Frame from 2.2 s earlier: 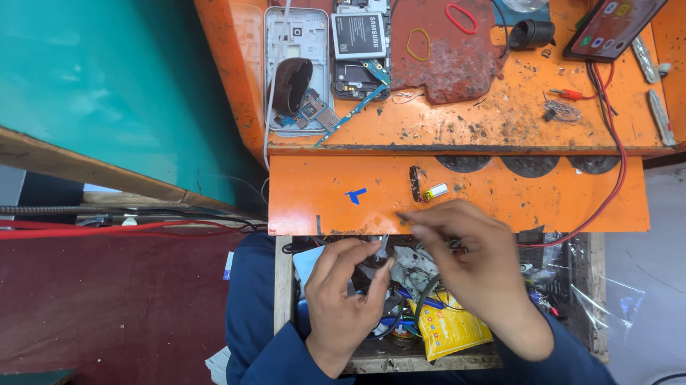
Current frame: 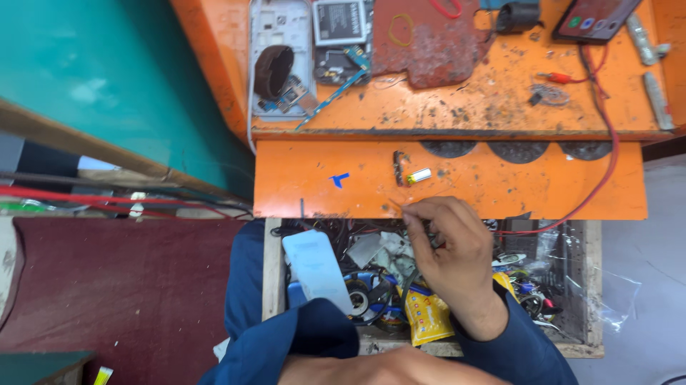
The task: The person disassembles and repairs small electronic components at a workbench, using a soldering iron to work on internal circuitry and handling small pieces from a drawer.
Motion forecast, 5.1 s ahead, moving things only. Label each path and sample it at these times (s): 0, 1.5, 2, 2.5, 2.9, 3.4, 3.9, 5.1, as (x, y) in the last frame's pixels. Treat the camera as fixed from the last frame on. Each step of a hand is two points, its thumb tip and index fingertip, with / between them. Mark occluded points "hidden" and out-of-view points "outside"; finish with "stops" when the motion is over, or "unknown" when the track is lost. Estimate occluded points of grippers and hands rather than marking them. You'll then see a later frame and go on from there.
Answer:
grey and black earbud case body: hidden (388, 253) (387, 251) (386, 252) (386, 249) (384, 248) (386, 249) (369, 254)
thin metal scalpel blade: (397, 207) (405, 253) (402, 257) (401, 256) (400, 256) (398, 252) (400, 254) (410, 227)
left hand: outside (385, 257)/(401, 234) (386, 257)/(402, 239) (386, 255)/(395, 240) (384, 247)/(397, 241) (385, 250)/(397, 242) (385, 248)/(395, 241) (357, 239)/(372, 236)
right hand: (409, 217)/(410, 209) (412, 269)/(409, 257) (410, 277)/(409, 263) (408, 273)/(407, 265) (406, 272)/(405, 268) (405, 271)/(406, 265) (407, 272)/(407, 266) (416, 238)/(419, 226)

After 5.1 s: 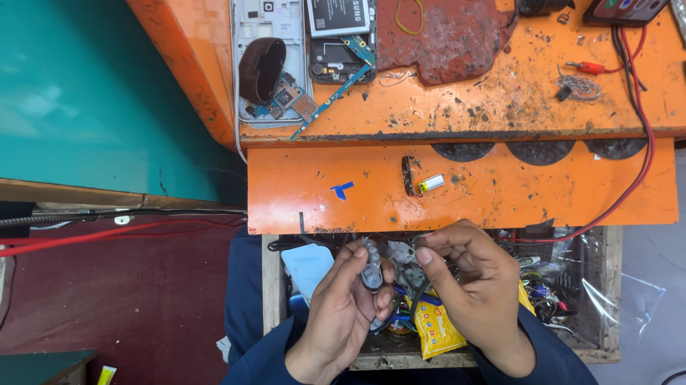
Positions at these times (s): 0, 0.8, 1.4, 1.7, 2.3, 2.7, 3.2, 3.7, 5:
grey and black earbud case body: (371, 267) (383, 255) (381, 251) (378, 253) (369, 253) (370, 264) (372, 295) (442, 282) (417, 239)
thin metal scalpel blade: (418, 243) (382, 230) (381, 229) (378, 232) (372, 235) (403, 218) (403, 206) stops
small circuit board with attached battery: (417, 180) (417, 180) (417, 180) (417, 180) (417, 180) (417, 180) (417, 180) (485, 233) (427, 250)
left hand: (358, 251)/(375, 247) (358, 233)/(385, 243) (352, 227)/(385, 237) (351, 226)/(384, 238) (345, 222)/(382, 237) (347, 235)/(378, 242) (363, 259)/(376, 270) (422, 264)/(440, 228) (415, 259)/(407, 242)
right hand: (424, 253)/(428, 240) (396, 239)/(386, 220) (398, 238)/(384, 219) (395, 242)/(382, 227) (387, 250)/(374, 231) (406, 229)/(413, 213) (421, 199)/(440, 180) (515, 255)/(529, 269) (434, 269)/(462, 263)

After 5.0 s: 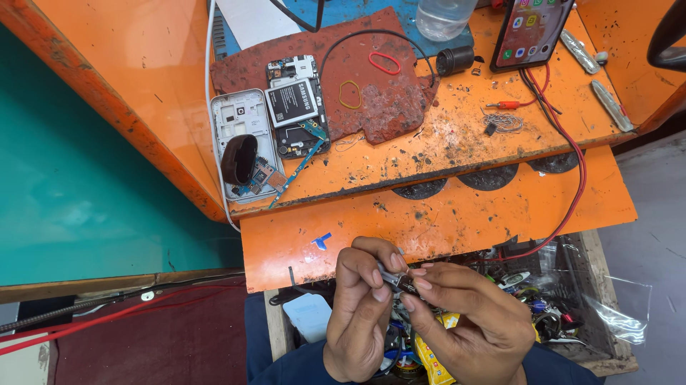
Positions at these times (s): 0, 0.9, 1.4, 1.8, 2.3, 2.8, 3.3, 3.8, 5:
grey and black earbud case body: (384, 276) (392, 272) (397, 288) (399, 294) (376, 276) (369, 262) (456, 246) (362, 253) (390, 262)
small circuit board with attached battery: (405, 284) (403, 267) (414, 277) (413, 285) (386, 285) (388, 277) (470, 252) hidden (399, 281)
left hand: (385, 293)/(375, 279) (391, 279)/(392, 269) (406, 288)/(401, 285) (408, 299)/(400, 302) (393, 288)/(369, 270) (375, 272)/(357, 252) (268, 379)/(269, 338) (362, 247)/(350, 228) (391, 269)/(375, 250)
right hand: (407, 299)/(424, 288) (415, 284)/(416, 267) (424, 291)/(425, 277) (418, 301)/(423, 290) (395, 320)/(404, 291) (389, 305)/(407, 269) outside/(301, 379) outside (405, 295)/(422, 273)

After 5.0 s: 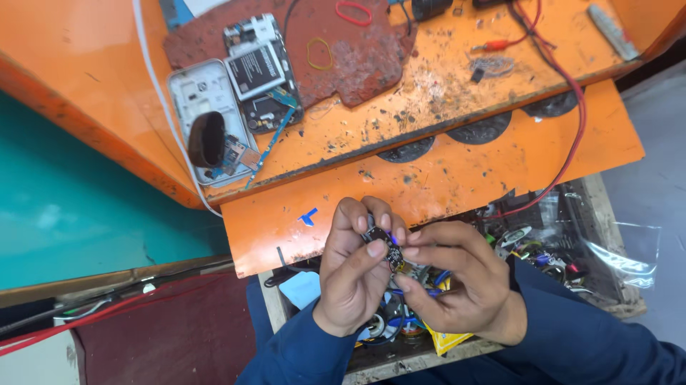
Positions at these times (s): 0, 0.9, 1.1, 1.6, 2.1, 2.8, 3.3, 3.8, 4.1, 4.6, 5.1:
grey and black earbud case body: (377, 237) (394, 268) (410, 278) (410, 286) (376, 276) (353, 238) (349, 241) (363, 254) (367, 258) (309, 250) (318, 239)
small circuit board with attached battery: (392, 252) (414, 280) (424, 297) (420, 304) (412, 277) (401, 244) (391, 230) (409, 248) (417, 258) (352, 264) (362, 256)
yellow Meetoo packet: (450, 332) (450, 332) (450, 332) (450, 332) (450, 332) (450, 332) (450, 332) (450, 332) (450, 332) (450, 332) (505, 295)
left hand: (379, 246)/(360, 227) (413, 284)/(379, 219) (425, 303)/(407, 231) (426, 321)/(415, 270) (408, 288)/(398, 275) (380, 235)/(372, 224) (384, 234)/(375, 227) (405, 253)/(400, 241) (406, 251)/(404, 247) (324, 245)/(324, 241) (337, 239)/(331, 237)
right hand: (397, 270)/(412, 247) (427, 287)/(420, 237) (426, 298)/(446, 253) (427, 299)/(456, 268) (410, 298)/(414, 279) (389, 96)/(382, 68) (391, 113)/(373, 98) (417, 258)/(438, 242) (447, 267)/(460, 253) (665, 315)/(677, 309) (526, 280)/(530, 271)

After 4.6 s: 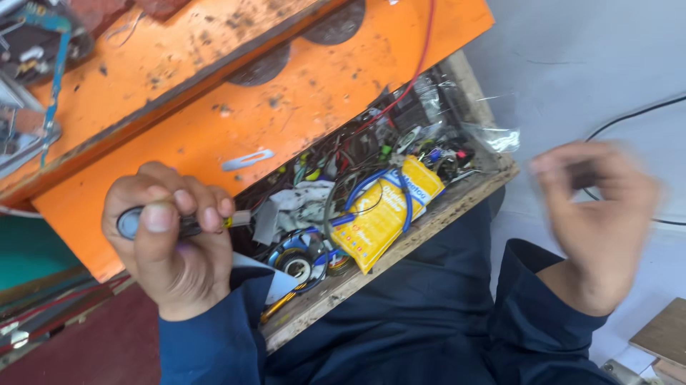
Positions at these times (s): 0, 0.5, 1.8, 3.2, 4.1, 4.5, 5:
grey and black earbud case body: (145, 222) (161, 205) (131, 231) (133, 225) (212, 226) (233, 237) (238, 259)
small circuit board with attached battery: (220, 221) (236, 209) (215, 231) (213, 233) hidden hidden hidden
yellow Meetoo packet: (387, 212) (393, 195) (386, 215) (430, 151) stops
left hand: (163, 210)/(169, 205) (188, 197)/(185, 198) (154, 223)/(155, 217) (153, 217)/(157, 219) (264, 212)/(247, 208) (288, 229)/(273, 226) (302, 261)/(281, 257)
right hand: (541, 170)/(548, 162) (425, 180)/(427, 170) (415, 236)/(402, 215) (398, 226)/(378, 198) (380, 243)/(378, 240) (388, 253)/(382, 240) (421, 242)/(416, 217)

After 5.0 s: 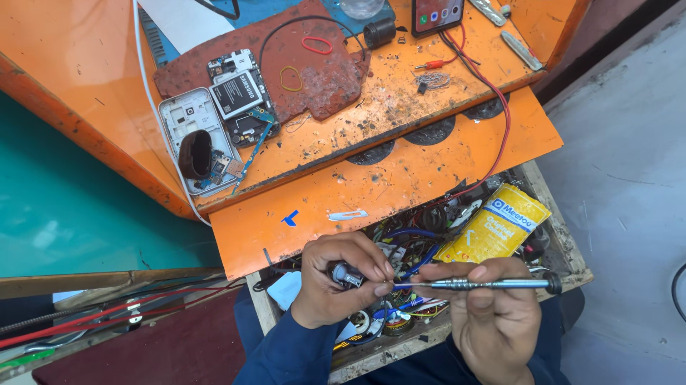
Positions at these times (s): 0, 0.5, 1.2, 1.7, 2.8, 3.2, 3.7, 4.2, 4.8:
grey and black earbud case body: (345, 275) (348, 276) (358, 265) (346, 247) (341, 243) stops
small circuit board with attached battery: hidden hidden (392, 271) (370, 262) (370, 256) stops
silver precision screwdriver: (488, 283) (480, 285) (481, 278) (461, 302) (448, 276) (434, 256) (441, 273) (440, 266) (437, 271)
left hand: (387, 288)/(375, 280) (387, 291)/(376, 282) (395, 284)/(379, 265) (353, 246)/(350, 240) (353, 242)/(348, 237) (357, 241)/(351, 235) (354, 237)/(346, 234) stops
right hand: (481, 292)/(478, 273) (461, 293)/(470, 275) (442, 283)/(460, 277) (417, 293)/(434, 292) (402, 274)/(416, 257) (400, 266)/(444, 217) (468, 277)/(513, 263) (458, 276)/(501, 257) (459, 273)/(496, 259)

